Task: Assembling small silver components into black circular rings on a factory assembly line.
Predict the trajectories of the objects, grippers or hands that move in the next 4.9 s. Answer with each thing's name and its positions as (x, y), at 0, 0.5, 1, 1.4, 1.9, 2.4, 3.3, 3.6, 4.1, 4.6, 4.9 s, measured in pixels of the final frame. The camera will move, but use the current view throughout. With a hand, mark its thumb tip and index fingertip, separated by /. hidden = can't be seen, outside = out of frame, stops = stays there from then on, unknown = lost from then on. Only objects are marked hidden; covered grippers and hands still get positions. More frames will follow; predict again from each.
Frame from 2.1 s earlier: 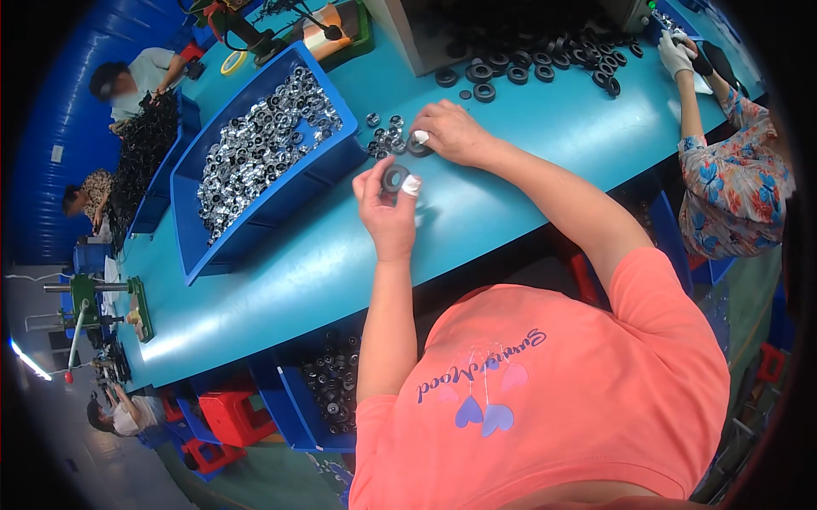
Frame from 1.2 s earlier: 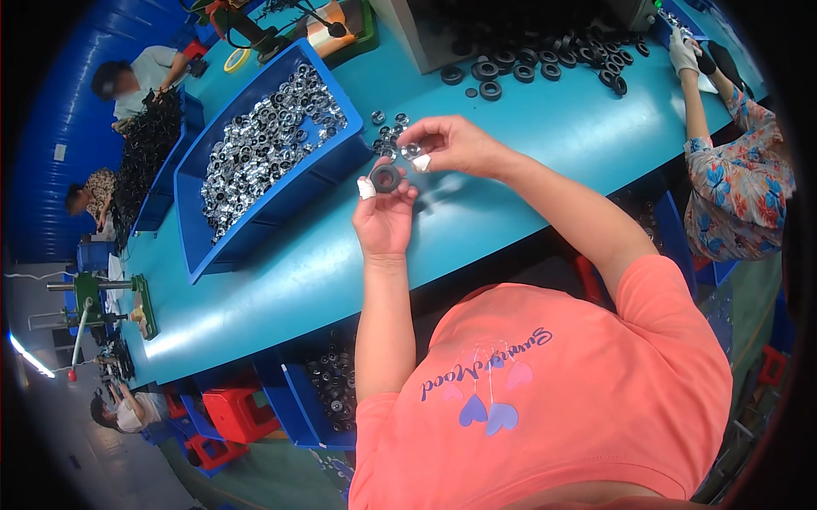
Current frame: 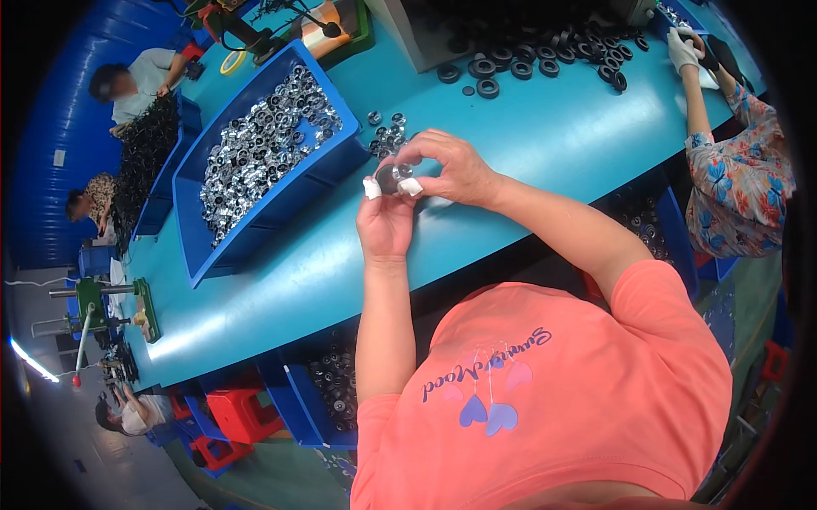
black rubber ring: (388, 178) (393, 177) (391, 180) (391, 183) (393, 179) (392, 180) (414, 178) (406, 177) stops
left hand: (368, 179)/(389, 159) (390, 175)/(394, 156) (393, 179)/(390, 163) (392, 179)/(390, 166) (392, 179)/(390, 163) (398, 178)/(388, 161) (412, 188)/(402, 158) (419, 186)/(398, 156) (420, 187)/(404, 158) (424, 186)/(401, 156) (427, 183)/(403, 155)

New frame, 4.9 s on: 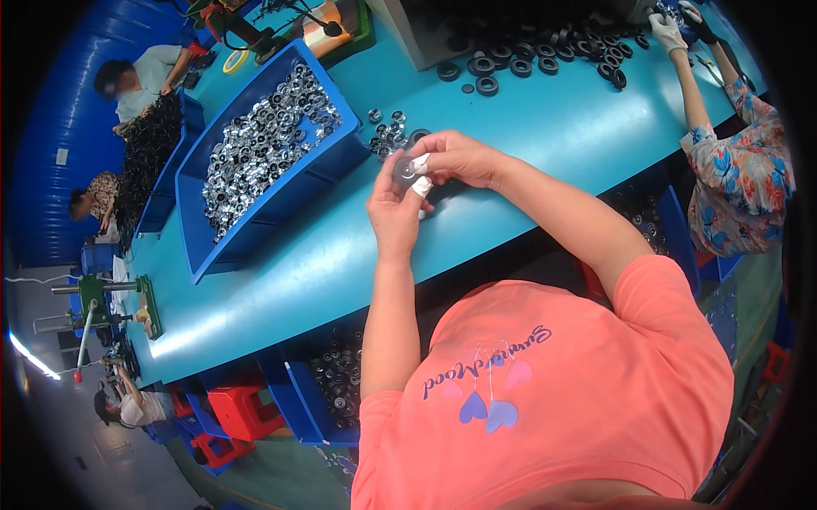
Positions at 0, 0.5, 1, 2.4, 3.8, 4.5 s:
black rubber ring: (406, 172) (408, 175) (409, 167) (352, 287) hidden hidden
small silver hub: (407, 171) (410, 174) (409, 167) (352, 287) hidden hidden
black rubber ring: (420, 138) (420, 138) (420, 138) (420, 138) (376, 202) (372, 207)
left hand: (426, 179)/(403, 152) (404, 177)/(407, 155) (417, 179)/(399, 151) (370, 289)/(345, 273) (376, 211)/(378, 185) (357, 220)/(374, 184)
right hand: (417, 170)/(410, 168) (421, 178)/(396, 161) (418, 163)/(397, 149) (432, 129)/(426, 124) (409, 158)/(387, 139) (416, 152)/(409, 132)

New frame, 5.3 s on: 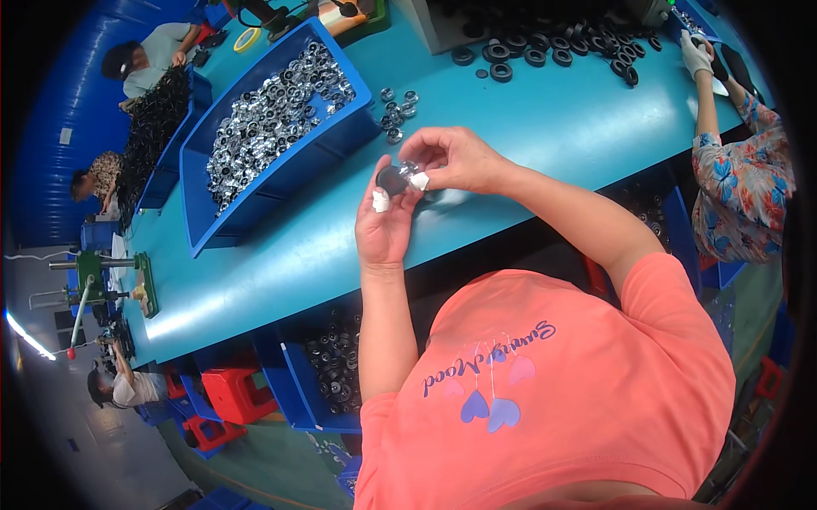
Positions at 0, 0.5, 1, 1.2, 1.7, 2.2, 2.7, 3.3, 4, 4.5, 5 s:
black rubber ring: (392, 180) (398, 179) (391, 187) (391, 188) (390, 185) (395, 177) (398, 175) (410, 175) (404, 174) (404, 177) (393, 184)
small silver hub: (408, 170) (403, 176) (391, 189) (392, 188) (390, 185) (396, 177) (398, 175) (412, 173) (405, 174) (405, 176) (394, 183)
left hand: (381, 191)/(387, 159) (396, 186)/(395, 161) (391, 187)/(387, 170) (391, 188)/(386, 173) (393, 183)/(393, 169) (397, 172)/(394, 162) (411, 181)/(387, 156) (409, 191)/(398, 157) (422, 185)/(400, 159) (424, 186)/(398, 159) (411, 187)/(387, 173)
right hand: (416, 186)/(404, 162) (416, 185)/(404, 169) (413, 199)/(397, 176) (413, 202)/(394, 182) (411, 192)/(395, 177) (414, 189)/(399, 171) (410, 175)/(397, 166) (413, 174)/(404, 168) (417, 168)/(404, 159) (415, 164)/(403, 162) (411, 180)/(401, 173)

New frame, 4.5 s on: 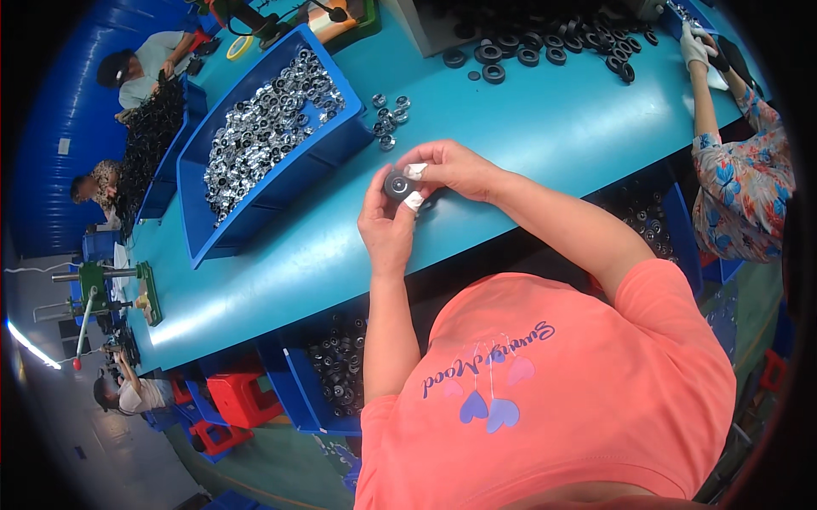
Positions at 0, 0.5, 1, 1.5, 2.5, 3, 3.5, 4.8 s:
black rubber ring: (453, 57) (453, 57) (453, 57) (457, 56) (390, 190) (382, 198) (391, 199) (393, 203)
small silver hub: hidden hidden hidden hidden hidden (423, 114) (416, 170) (417, 174)
left hand: (418, 194)/(391, 168) (406, 195)/(381, 182) (407, 197)/(382, 181) (335, 385)/(316, 369) (411, 200)/(384, 174) (365, 201)/(385, 184) (366, 202)/(393, 179) (364, 205)/(384, 192)
right hand: (408, 173)/(397, 171) (404, 189)/(394, 182) (405, 199)/(396, 185) (456, 72)/(458, 51) (420, 119)/(399, 102) (425, 127)/(413, 112) (420, 179)/(406, 167) (426, 173)/(405, 170)

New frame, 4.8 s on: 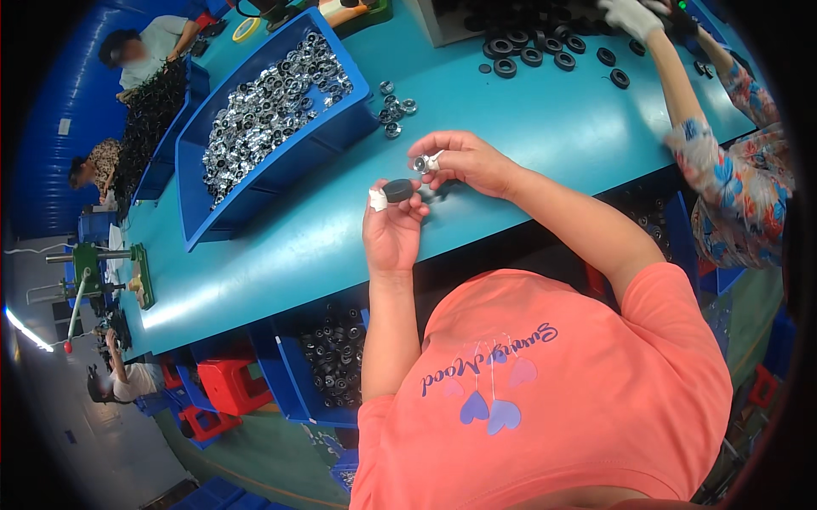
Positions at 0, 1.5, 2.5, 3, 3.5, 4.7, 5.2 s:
black rubber ring: (397, 191) (395, 187) (399, 199) (402, 189) (402, 186) (417, 184) (419, 184)
small silver hub: (423, 163) (403, 181) (401, 197) (399, 190) (402, 185) (417, 183) (418, 183)
left hand: (367, 192)/(388, 180) (367, 190)/(397, 179) (401, 193)/(397, 181) (396, 182)/(398, 166) (404, 184)/(403, 165) (424, 195)/(409, 163) (429, 196)/(409, 163)
right hand: (433, 163)/(411, 159) (415, 195)/(411, 183) (425, 208)/(397, 185) (424, 194)/(398, 177) (428, 192)/(401, 176) (423, 185)/(410, 172) (425, 180)/(411, 172)

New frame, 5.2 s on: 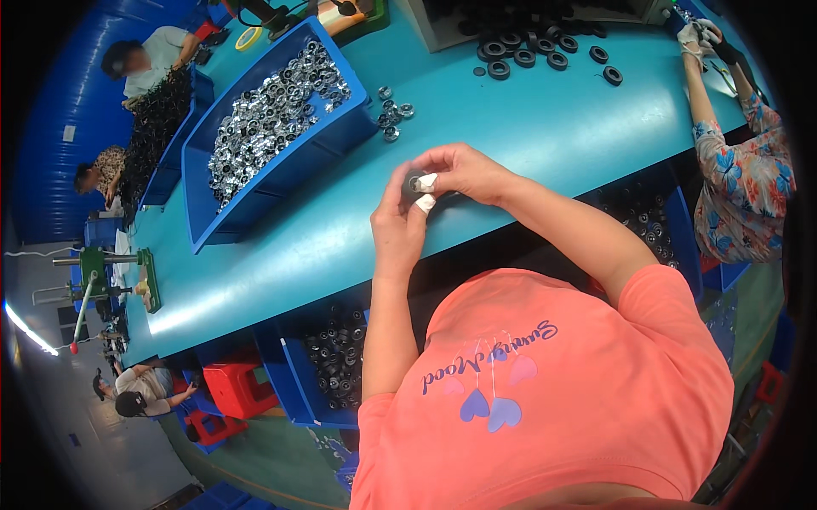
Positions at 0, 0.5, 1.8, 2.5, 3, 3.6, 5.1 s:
left hand: (426, 197)/(406, 165) (428, 198)/(409, 173) (322, 358)/(311, 349) (465, 141)/(471, 131) (469, 148)/(476, 138) (473, 147)/(480, 136) (464, 131)/(470, 121)
right hand: (421, 182)/(408, 174) (422, 173)/(407, 175) (493, 92)/(478, 66) (470, 35)/(470, 29) outside outside (474, 61)/(455, 54)

